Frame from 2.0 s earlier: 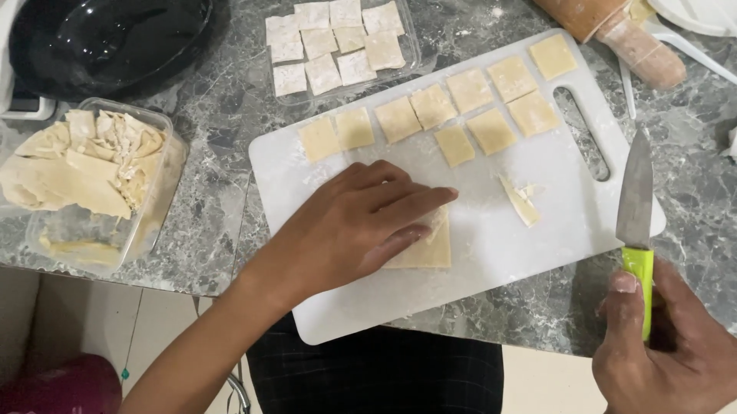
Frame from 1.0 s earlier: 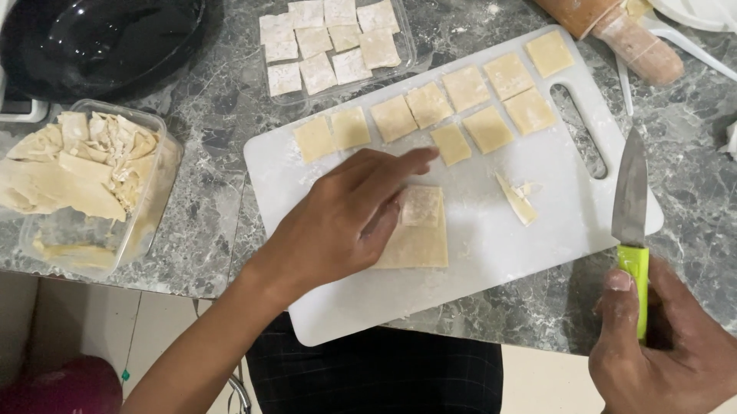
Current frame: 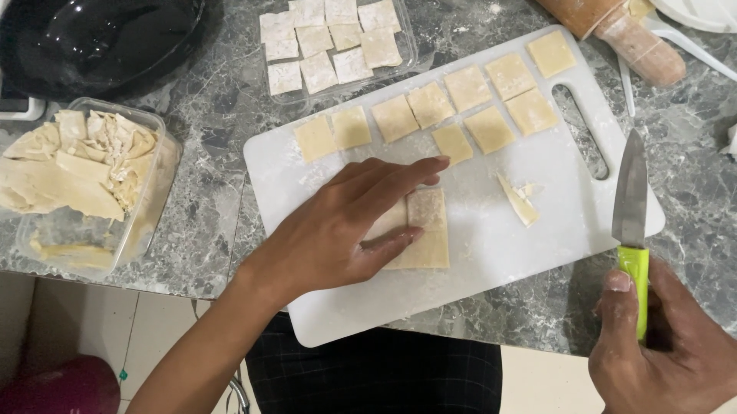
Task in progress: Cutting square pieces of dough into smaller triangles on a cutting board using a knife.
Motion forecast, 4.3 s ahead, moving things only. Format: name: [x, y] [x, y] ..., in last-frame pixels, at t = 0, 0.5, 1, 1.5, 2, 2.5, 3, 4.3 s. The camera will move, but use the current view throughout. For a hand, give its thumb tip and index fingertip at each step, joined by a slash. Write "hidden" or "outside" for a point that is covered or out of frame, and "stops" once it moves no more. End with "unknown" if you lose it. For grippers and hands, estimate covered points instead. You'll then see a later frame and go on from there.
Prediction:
knife with green handle: [631, 236] [630, 236] [628, 236] [624, 237] [600, 242] [518, 238] [496, 220] [435, 255]
left hand: [420, 238]/[435, 168] [419, 237]/[436, 166] [400, 218]/[424, 161] [401, 229]/[407, 144] [390, 200]/[387, 132] [387, 200]/[394, 159] [406, 234]/[403, 232] [386, 203]/[394, 148]
right hand: [623, 268]/[607, 283] [620, 267]/[608, 276] [621, 269]/[609, 277] [625, 267]/[596, 300] [609, 266]/[588, 288] [542, 263]/[545, 236] [536, 233]/[520, 202] [446, 292]/[448, 257]

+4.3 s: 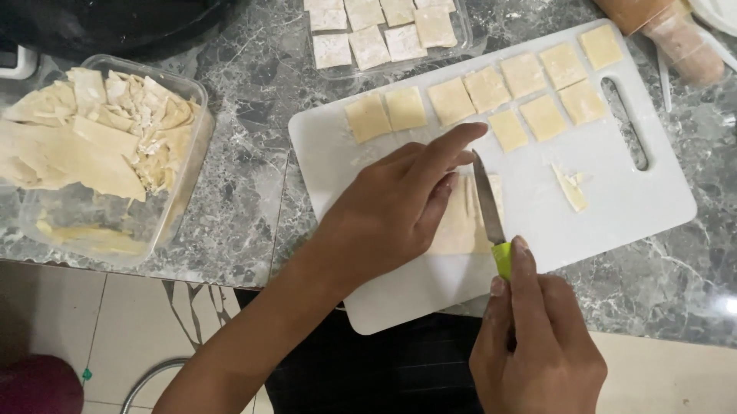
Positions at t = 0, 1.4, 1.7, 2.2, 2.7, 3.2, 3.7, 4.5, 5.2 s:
knife with green handle: [500, 241] [480, 246] [474, 245] [474, 247] [474, 261] [470, 272] [473, 283] [477, 307] [584, 275]
flour-dusted dough square: [494, 193] [494, 193] [494, 193] [494, 193] [494, 193] [494, 193] [494, 193] [488, 218] [493, 216]
large dough sheet: [455, 224] [455, 224] [455, 224] [455, 224] [455, 224] [455, 224] [455, 224] [455, 224] [438, 213]
left hand: [453, 188]/[478, 131] [452, 186]/[483, 131] [449, 187]/[481, 131] [456, 193]/[475, 160] [454, 196]/[455, 196] [454, 195]/[454, 197] [456, 193]/[476, 157] [453, 197]/[475, 141] [448, 209]/[435, 162]
right hand: [510, 277]/[517, 243] [483, 286]/[496, 250] [474, 287]/[490, 249] [469, 286]/[487, 245] [473, 302]/[488, 263] [464, 316]/[485, 277] [465, 328]/[485, 285] [479, 354]/[489, 308] [586, 301]/[598, 243]

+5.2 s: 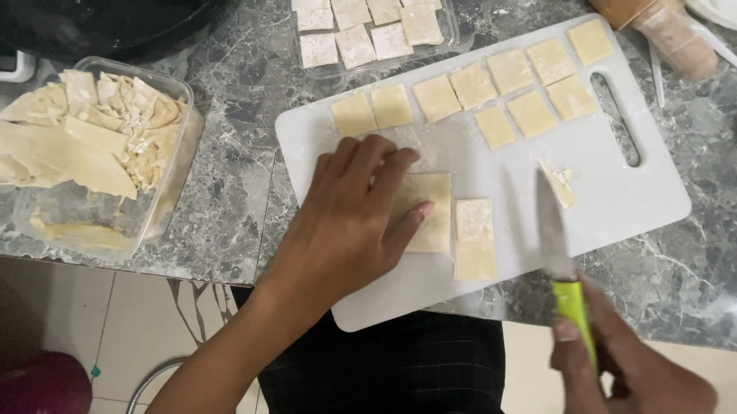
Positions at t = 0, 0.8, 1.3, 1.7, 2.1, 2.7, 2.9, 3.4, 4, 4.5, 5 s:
knife with green handle: [564, 274] [602, 253] [599, 256] [554, 244] [534, 231] [561, 200] [596, 183] [591, 186] [592, 187] [563, 210] [535, 229]
flour-dusted dough square: [473, 220] [473, 220] [473, 220] [473, 220] [473, 220] [473, 220] [475, 206] [473, 208] [477, 206] stops
large dough sheet: [419, 212] [398, 198] [384, 176] stops
left hand: [426, 207]/[413, 160] [411, 210]/[413, 143] [478, 280]/[499, 192] [465, 249]/[474, 221] [455, 234]/[472, 220] [461, 239]/[469, 162] [473, 247]/[468, 127] [465, 233]/[468, 139] [468, 230]/[472, 139] [458, 211]/[463, 142] [460, 229]/[476, 188]
right hand: [566, 300]/[579, 241] [610, 282]/[615, 237] [617, 295]/[620, 258] [609, 264]/[590, 234] [583, 237]/[566, 214] [606, 207]/[595, 182] [639, 198]/[624, 177] [634, 198]/[619, 180] [633, 200]/[621, 178] [605, 220]/[593, 193] [580, 238]/[572, 213]

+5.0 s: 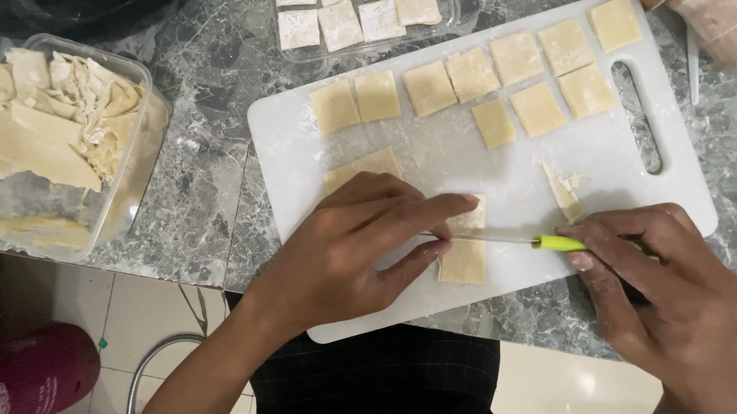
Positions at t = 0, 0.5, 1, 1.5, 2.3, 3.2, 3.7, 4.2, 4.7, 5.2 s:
knife with green handle: [534, 241] [533, 243] [533, 243] [533, 243] [531, 238] [531, 240] [530, 241] [529, 246] [532, 253] [567, 250]
left hand: [446, 241]/[462, 201] [443, 244]/[463, 208] [438, 244]/[462, 209] [436, 244]/[456, 214] [437, 247]/[456, 218] [403, 216]/[439, 171] [410, 215]/[443, 177] [424, 225]/[453, 184] [427, 226]/[452, 183] [424, 223]/[440, 160]
right hand: [584, 255]/[577, 226] [578, 253]/[572, 228] [582, 251]/[570, 228] [602, 251]/[573, 231] [598, 245]/[565, 225] [602, 252]/[567, 224] [594, 252]/[568, 227] [594, 254]/[567, 241] [579, 261]/[573, 250] [621, 261]/[615, 246]

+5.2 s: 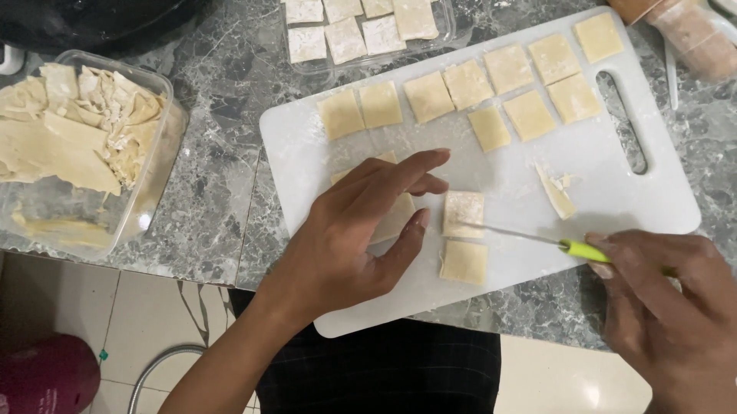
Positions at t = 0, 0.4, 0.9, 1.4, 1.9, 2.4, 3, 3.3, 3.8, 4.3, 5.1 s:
knife with green handle: [560, 244] [599, 218] [607, 219] [607, 219] [614, 220] [619, 223] [567, 250] [543, 261] [526, 265] [522, 273] [519, 275]
flour-dusted dough square: [464, 214] [464, 214] [464, 214] [464, 214] [472, 219] [477, 219] [477, 195] [475, 195] [477, 199] [471, 195] [467, 197]
plain yellow dough piece: [464, 262] [464, 262] [471, 265] [479, 270] [473, 263] [471, 261] [465, 249] stops
left hand: [424, 217]/[439, 157] [430, 268]/[464, 238] [423, 270]/[470, 243] [448, 274]/[487, 245] [442, 249]/[506, 173] [442, 235]/[518, 179] [464, 215]/[475, 208] [459, 225]/[465, 211] [430, 215]/[486, 175] [434, 218]/[468, 130] [444, 217]/[479, 150]
right hand: [610, 254]/[603, 238] [643, 243]/[645, 216] [650, 242]/[647, 222] [653, 247]/[639, 220] [658, 244]/[655, 223] [655, 249]/[669, 229] [576, 290]/[594, 260] [546, 295]/[556, 276] [532, 297]/[534, 276] [530, 305]/[533, 287] [521, 311]/[524, 290]

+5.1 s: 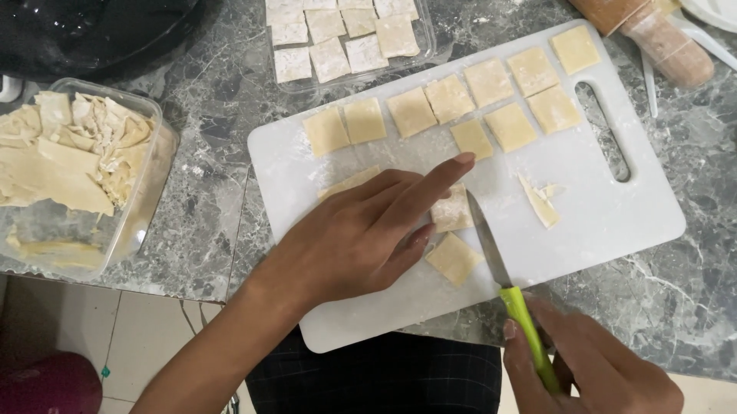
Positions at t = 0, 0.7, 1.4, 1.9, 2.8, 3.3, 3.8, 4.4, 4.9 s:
knife with green handle: [507, 285] [509, 277] [499, 270] [497, 270] [496, 273] [531, 273] [512, 268] [499, 266] [520, 270]
left hand: [431, 229]/[457, 164] [414, 215]/[459, 184] [438, 229]/[467, 196] [436, 229]/[466, 196] [432, 229]/[460, 194] [433, 231]/[465, 195] [429, 226]/[460, 189] stops
right hand: [510, 322]/[513, 300] [512, 310]/[514, 291] [506, 305]/[508, 290] [500, 314]/[507, 283] [497, 318]/[506, 282] [534, 317]/[539, 284] [519, 310]/[525, 273] [505, 307]/[510, 277] [516, 310]/[521, 280]

